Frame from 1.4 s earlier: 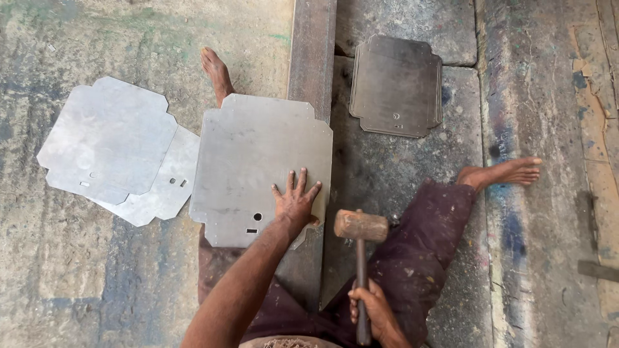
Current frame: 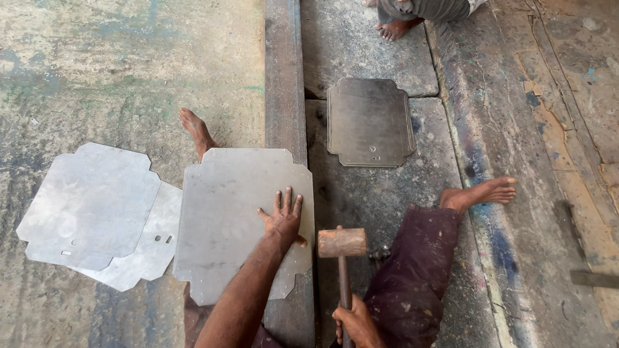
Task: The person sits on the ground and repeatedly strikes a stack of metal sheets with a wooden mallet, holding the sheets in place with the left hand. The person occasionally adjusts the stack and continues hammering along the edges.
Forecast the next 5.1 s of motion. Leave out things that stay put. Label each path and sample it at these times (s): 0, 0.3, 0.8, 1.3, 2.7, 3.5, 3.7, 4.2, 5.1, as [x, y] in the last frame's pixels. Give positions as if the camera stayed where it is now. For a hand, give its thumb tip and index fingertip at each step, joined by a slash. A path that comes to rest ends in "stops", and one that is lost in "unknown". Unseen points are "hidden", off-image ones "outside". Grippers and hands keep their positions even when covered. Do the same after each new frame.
wooden mallet: [342, 254] [339, 253] [425, 195] [338, 184] [401, 170] [342, 262] [428, 262] [343, 240] [374, 215]
right hand: [335, 312]/[337, 302] [333, 310]/[336, 297] [368, 220]/[375, 218] [330, 230]/[334, 225] [382, 226]/[385, 219] [351, 310]/[354, 303] [381, 290]/[382, 292] [354, 284]/[359, 277] [351, 253]/[355, 248]

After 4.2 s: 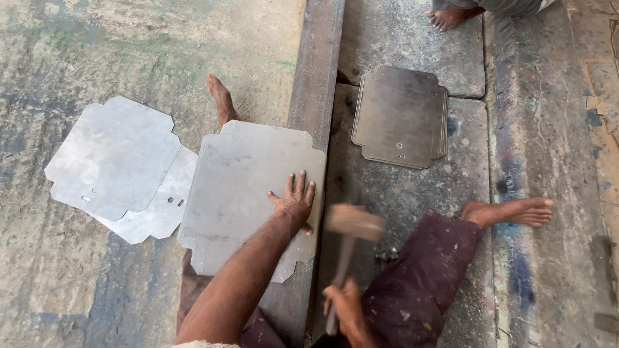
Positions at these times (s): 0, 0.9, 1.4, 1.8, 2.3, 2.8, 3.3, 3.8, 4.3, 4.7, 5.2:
wooden mallet: [351, 235] [388, 215] [350, 190] [359, 259] [360, 258] [359, 259] [360, 262] [454, 224] [429, 215] [420, 225] [432, 272]
notched metal sheet: [252, 199] [254, 201] [253, 202] [254, 196] [260, 169] [229, 206] [254, 197] [255, 198] [248, 197] stops
left hand: [310, 237]/[313, 181] [310, 236]/[311, 182] [311, 237]/[310, 182] [263, 267]/[275, 233] [238, 243]/[273, 209] [227, 140]/[234, 140] [296, 240]/[299, 189] [296, 259]/[288, 206] [293, 260]/[283, 205] stops
right hand: [354, 280]/[360, 274] [356, 249]/[362, 245] [340, 238]/[343, 228] [343, 283]/[352, 271] [356, 293]/[370, 273] [355, 294]/[369, 273] [356, 284]/[357, 283] [394, 271]/[410, 258] [366, 261]/[369, 252] [366, 279]/[367, 275] [362, 312]/[365, 310]

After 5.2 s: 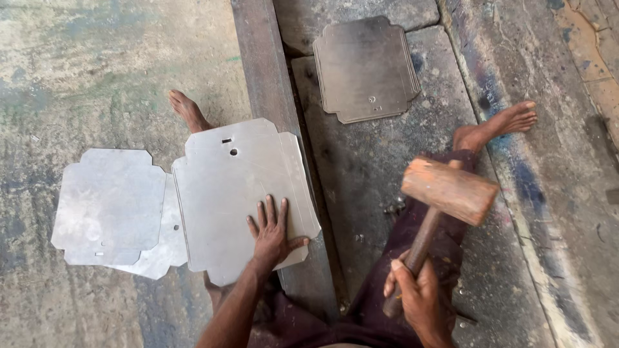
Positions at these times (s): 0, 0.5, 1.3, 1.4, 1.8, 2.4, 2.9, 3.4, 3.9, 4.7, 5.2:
wooden mallet: [439, 207] [384, 243] [398, 130] [443, 138] [381, 122] [334, 156] [328, 159] [405, 166] [359, 209] [366, 175] [349, 158]
left hand: [312, 243]/[284, 198] [313, 239]/[284, 195] [311, 247]/[288, 202] [311, 250]/[288, 205] [312, 247]/[287, 202] [318, 243]/[293, 198] [320, 237]/[295, 191] [323, 232]/[294, 187] [323, 232]/[294, 186] [321, 238]/[295, 195] [317, 241]/[290, 198]
right hand: [387, 266]/[389, 262] [365, 276]/[367, 277] [375, 192]/[368, 197] [386, 189]/[379, 193] [354, 186]/[354, 188] [337, 206]/[344, 211] [339, 218]/[341, 222] [371, 228]/[371, 229] [366, 257]/[371, 255] [366, 233]/[365, 231] [345, 199]/[348, 197]

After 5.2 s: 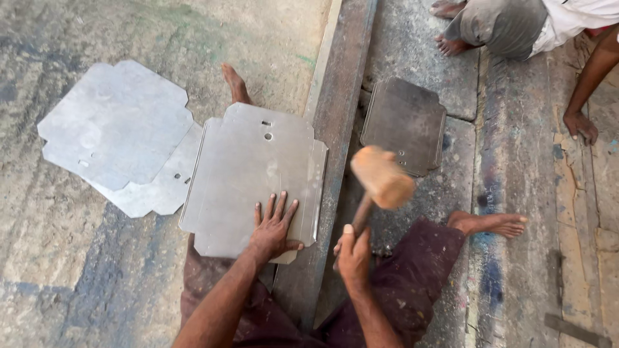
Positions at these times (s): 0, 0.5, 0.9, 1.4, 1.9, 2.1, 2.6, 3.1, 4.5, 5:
wooden mallet: [374, 191] [349, 148] [389, 123] [439, 100] [499, 119] [343, 159] [339, 149] [406, 131] [538, 163] [612, 232]
left hand: [303, 251]/[295, 200] [300, 252]/[292, 202] [303, 247]/[293, 199] [303, 248]/[293, 200] [303, 250]/[293, 202] [306, 245]/[295, 197] [304, 246]/[295, 199] [307, 240]/[298, 192] stops
right hand: [355, 225]/[355, 224] [340, 202]/[339, 209] [368, 189]/[367, 193] [383, 180]/[380, 180] [394, 192]/[394, 185] [342, 202]/[348, 209] [344, 202]/[352, 203] [382, 200]/[381, 205] [415, 236]/[407, 232] [443, 253]/[430, 245]

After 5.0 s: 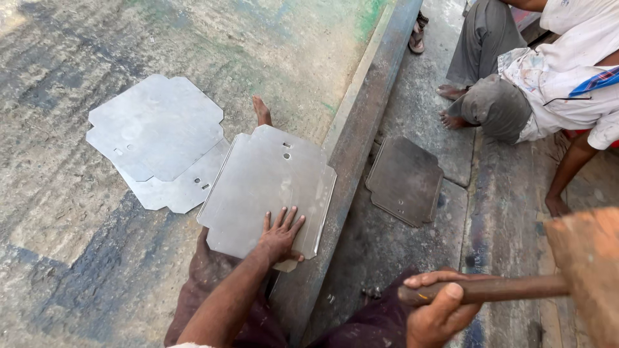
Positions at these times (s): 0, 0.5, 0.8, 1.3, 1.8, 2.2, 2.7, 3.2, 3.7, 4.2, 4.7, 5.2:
wooden mallet: [578, 282] [468, 293] [514, 255] [471, 306] [342, 266] [335, 247] [353, 200] [354, 183] [327, 208] [321, 247] [337, 293] [331, 287]
notched metal sheet: [268, 195] [268, 195] [267, 193] [267, 193] [267, 192] [266, 193] [262, 196] [260, 201] [261, 201] [267, 174] [291, 186] [264, 210]
left hand: [303, 266]/[304, 215] [304, 262]/[306, 213] [306, 261]/[308, 211] [303, 264]/[305, 215] [305, 263]/[306, 214] [305, 261]/[306, 213] [300, 265]/[301, 218] [291, 272]/[296, 227] [275, 230]/[268, 195] [227, 151]/[219, 144] [245, 180]/[276, 191] [246, 251]/[261, 244]
right hand: [434, 286]/[422, 279] [386, 294]/[379, 292] [413, 300]/[410, 294] [381, 317]/[371, 307] [336, 310]/[341, 316] [339, 300]/[343, 307] [341, 249]/[340, 260] [346, 218]/[346, 232] [319, 244]/[323, 258] [556, 289]/[538, 298] [518, 278]/[519, 290] [308, 339]/[320, 335]

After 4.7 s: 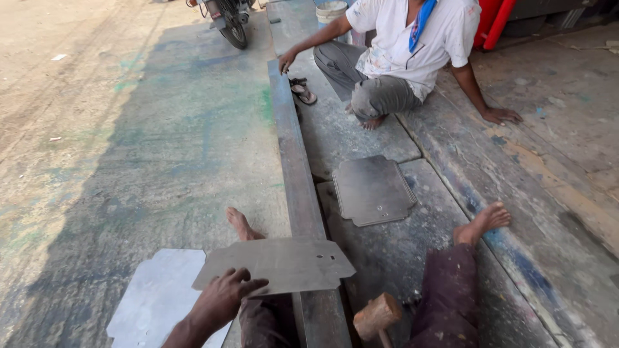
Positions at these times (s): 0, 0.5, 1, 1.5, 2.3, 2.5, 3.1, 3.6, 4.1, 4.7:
wooden mallet: [379, 323] [380, 321] [364, 310] [362, 304] [362, 303] [361, 303] [531, 303] [519, 312] [408, 324] [414, 326]
notched metal sheet: [274, 266] [280, 300] stops
left hand: [236, 290]/[265, 278] [289, 347]/[298, 330] [342, 347]/[332, 287] [342, 346]/[332, 285] [342, 344]/[332, 284] [341, 343]/[332, 284] [341, 344]/[332, 285] [342, 343]/[333, 286] [347, 338]/[337, 282] [348, 333]/[337, 284]
right hand: [487, 196]/[506, 202] outside outside outside outside outside outside/[442, 345] outside outside outside

